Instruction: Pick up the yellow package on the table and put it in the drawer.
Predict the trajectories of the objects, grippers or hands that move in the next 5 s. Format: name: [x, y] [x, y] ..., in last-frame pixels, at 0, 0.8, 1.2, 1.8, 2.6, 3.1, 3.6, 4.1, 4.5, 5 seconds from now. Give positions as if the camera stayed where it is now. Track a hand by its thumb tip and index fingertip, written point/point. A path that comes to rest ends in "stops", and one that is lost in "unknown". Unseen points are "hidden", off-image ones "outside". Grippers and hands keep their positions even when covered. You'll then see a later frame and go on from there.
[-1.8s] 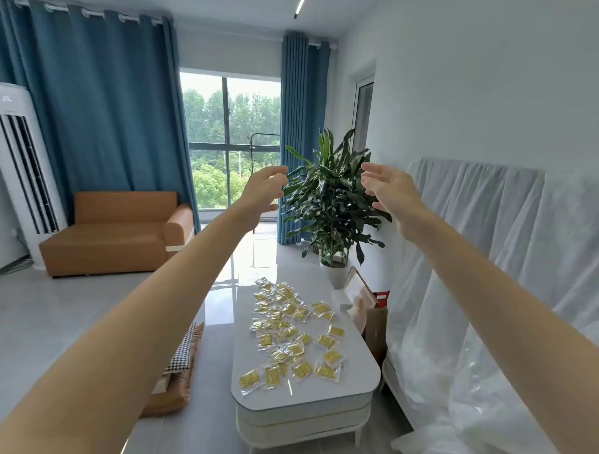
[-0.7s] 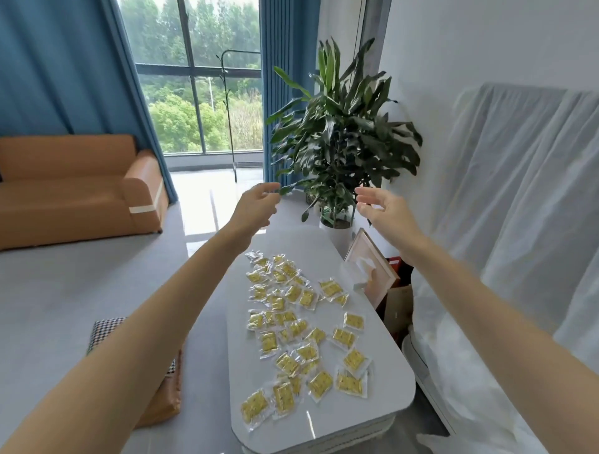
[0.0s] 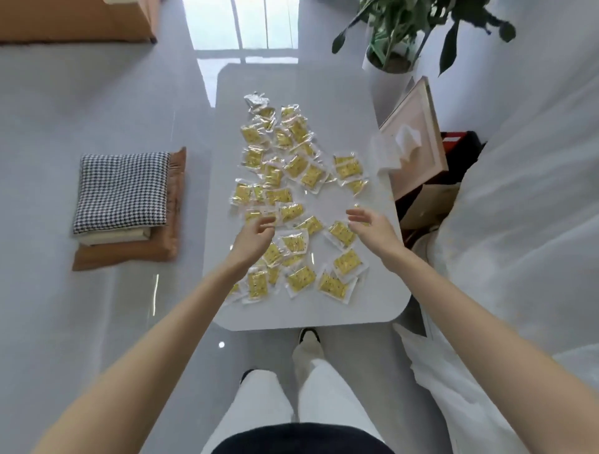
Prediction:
yellow packets in clear wrappers: [300, 278] [300, 278] [304, 279] [270, 249] [285, 245] [227, 241] [93, 237] [82, 171] [126, 157] [198, 176]
yellow packet in clear wrapper: [334, 286] [334, 286] [329, 285] [313, 263] [315, 250] [280, 231] [172, 232] [150, 183] [171, 161] [211, 176]
left hand: [270, 229]/[276, 218] [303, 281]/[298, 258] [302, 281]/[294, 270] [268, 245]/[261, 257] [284, 239]/[278, 247] [225, 238]/[219, 244] [78, 234]/[84, 231] [71, 164]/[74, 162] [116, 144]/[124, 157] [191, 174]/[197, 177]
right hand: [350, 223]/[345, 210] [332, 292]/[331, 269] [329, 290]/[334, 276] [307, 260]/[320, 253] [310, 245]/[323, 241] [274, 229]/[292, 218] [152, 229]/[192, 219] [133, 176]/[171, 175] [160, 151]/[187, 155] [211, 171]/[212, 171]

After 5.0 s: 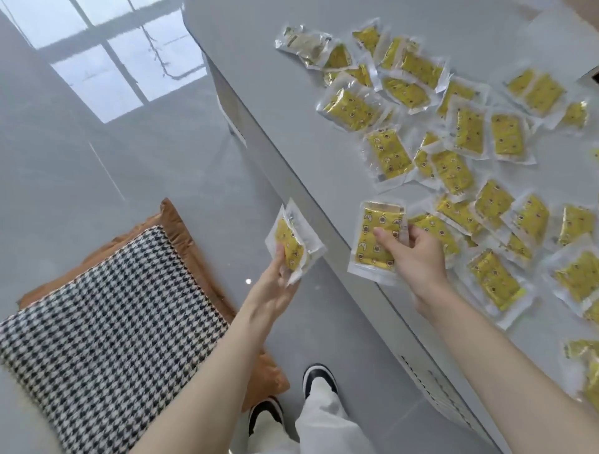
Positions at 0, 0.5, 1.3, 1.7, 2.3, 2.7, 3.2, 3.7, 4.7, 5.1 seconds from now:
yellow packets in clear wrappers: [292, 243] [293, 238] [219, 274] [273, 249] [261, 289] [311, 291] [325, 313] [327, 316] [329, 323] [329, 323]
yellow packet in clear wrapper: [379, 238] [359, 220] [306, 269] [330, 316] [314, 335] [353, 340] [341, 343] [337, 346] [345, 353] [345, 353]
white table drawer: [314, 225] [317, 228] [283, 260] [295, 250] [278, 261] [283, 258] stops
left hand: [285, 248]/[299, 247] [293, 239]/[306, 233] [213, 275]/[227, 267] [274, 243]/[268, 240] [267, 281]/[245, 263] [309, 284]/[300, 269] [321, 311]/[316, 281] [320, 320]/[321, 280] [343, 307]/[343, 286] outside/[581, 416]
right hand: [376, 228]/[379, 227] [354, 213]/[360, 207] [298, 263]/[303, 261] [329, 309]/[322, 318] [320, 334]/[310, 335] [353, 346]/[371, 346] [353, 364]/[371, 356] [345, 346]/[348, 312] [388, 357]/[380, 341] outside

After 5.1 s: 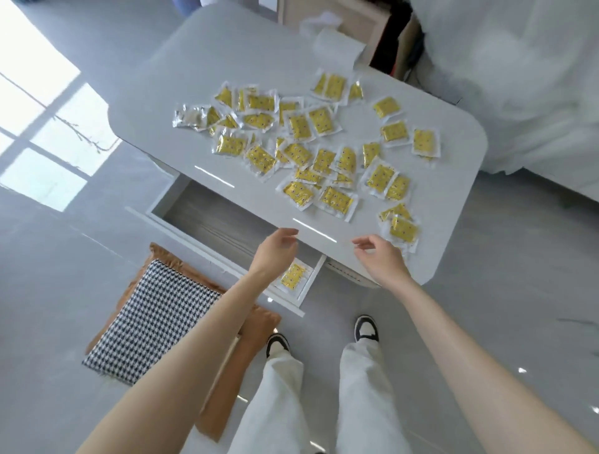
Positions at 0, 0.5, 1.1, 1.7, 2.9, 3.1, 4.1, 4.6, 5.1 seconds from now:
pair of yellow wrapped packets: [424, 142] [424, 142] [424, 142] [424, 142] [434, 143] [429, 152] [446, 115] [468, 92] [546, 63]
yellow packet in clear wrapper: [394, 132] [394, 132] [394, 132] [394, 132] [394, 132] [394, 132] [392, 131] [450, 122] [553, 115]
left hand: [294, 240]/[298, 228] [455, 221]/[445, 206] [508, 135]/[494, 132] [461, 118]/[446, 122] [430, 161]/[421, 159] [418, 160]/[409, 156] [395, 125]/[393, 137] [453, 114]/[442, 120] [548, 109]/[542, 102]
right hand: [359, 247]/[352, 240] [558, 221]/[542, 213] outside/[582, 114] [507, 87]/[488, 89] [441, 143]/[439, 138] [436, 153]/[427, 146] [439, 120]/[439, 115] [466, 98]/[451, 96] [554, 70]/[524, 79]

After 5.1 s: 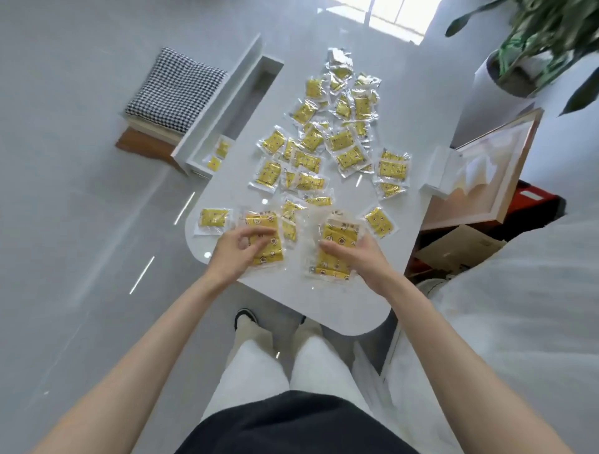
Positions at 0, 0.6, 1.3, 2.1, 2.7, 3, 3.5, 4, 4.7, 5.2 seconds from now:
pair of yellow wrapped packets: [336, 249] [126, 224] outside [36, 51] [177, 95] [198, 123] [211, 159] stops
yellow packet in clear wrapper: [263, 238] [49, 224] outside [34, 16] [167, 53] [207, 92] [229, 138] [226, 147] stops
left hand: [272, 237]/[278, 229] [54, 218]/[43, 226] outside [41, 30]/[40, 33] [169, 57]/[188, 36] [205, 87]/[214, 85] [230, 131]/[234, 135] [227, 143]/[234, 137] [220, 138]/[231, 135] [212, 88]/[222, 94]
right hand: [317, 242]/[324, 238] [123, 216]/[123, 222] outside/[6, 99] [46, 44]/[69, 48] [190, 100]/[196, 103] [209, 128]/[212, 128] [221, 164]/[225, 165] [220, 170]/[233, 170] [226, 156]/[240, 158] [212, 114]/[220, 113]

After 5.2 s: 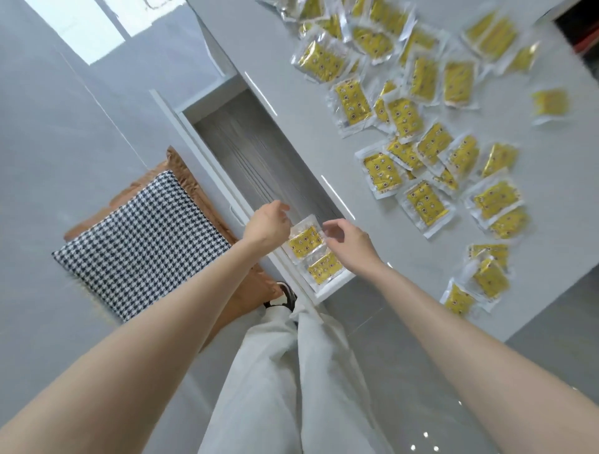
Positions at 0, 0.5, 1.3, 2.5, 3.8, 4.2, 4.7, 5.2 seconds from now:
yellow packet in clear wrapper: [551, 103] [551, 103] [551, 103] [551, 103] [552, 111] [534, 101] [523, 128] [517, 131]
small stack of yellow wrapped packets: [499, 159] [499, 159] [499, 159] hidden [500, 156] [499, 158] [489, 135] [469, 157]
left hand: [284, 215]/[289, 203] [374, 209]/[378, 183] outside outside [510, 151]/[480, 144] [515, 159]/[481, 155] [502, 132]/[486, 138] [481, 160]/[462, 152]
right hand: [331, 236]/[324, 224] [493, 261]/[476, 239] outside outside [559, 109]/[565, 101] [541, 97]/[542, 92] [526, 124]/[542, 122] [523, 127]/[531, 124]

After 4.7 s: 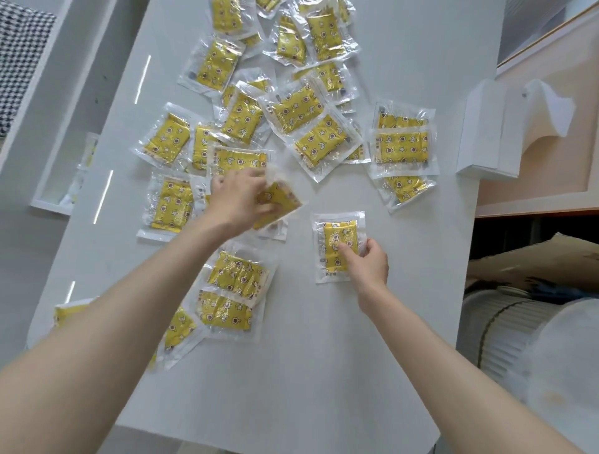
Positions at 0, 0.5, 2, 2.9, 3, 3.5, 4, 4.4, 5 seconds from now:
yellow packet in clear wrapper: [340, 246] [337, 246] [357, 316] outside outside outside outside outside outside
small stack of yellow wrapped packets: [274, 199] [262, 215] [313, 272] outside outside hidden hidden hidden outside
left hand: [282, 205]/[271, 201] [265, 226]/[258, 203] [331, 273]/[304, 248] outside outside unknown
right hand: [341, 242]/[352, 252] [339, 243]/[349, 249] [353, 316]/[363, 300] outside outside outside outside outside outside

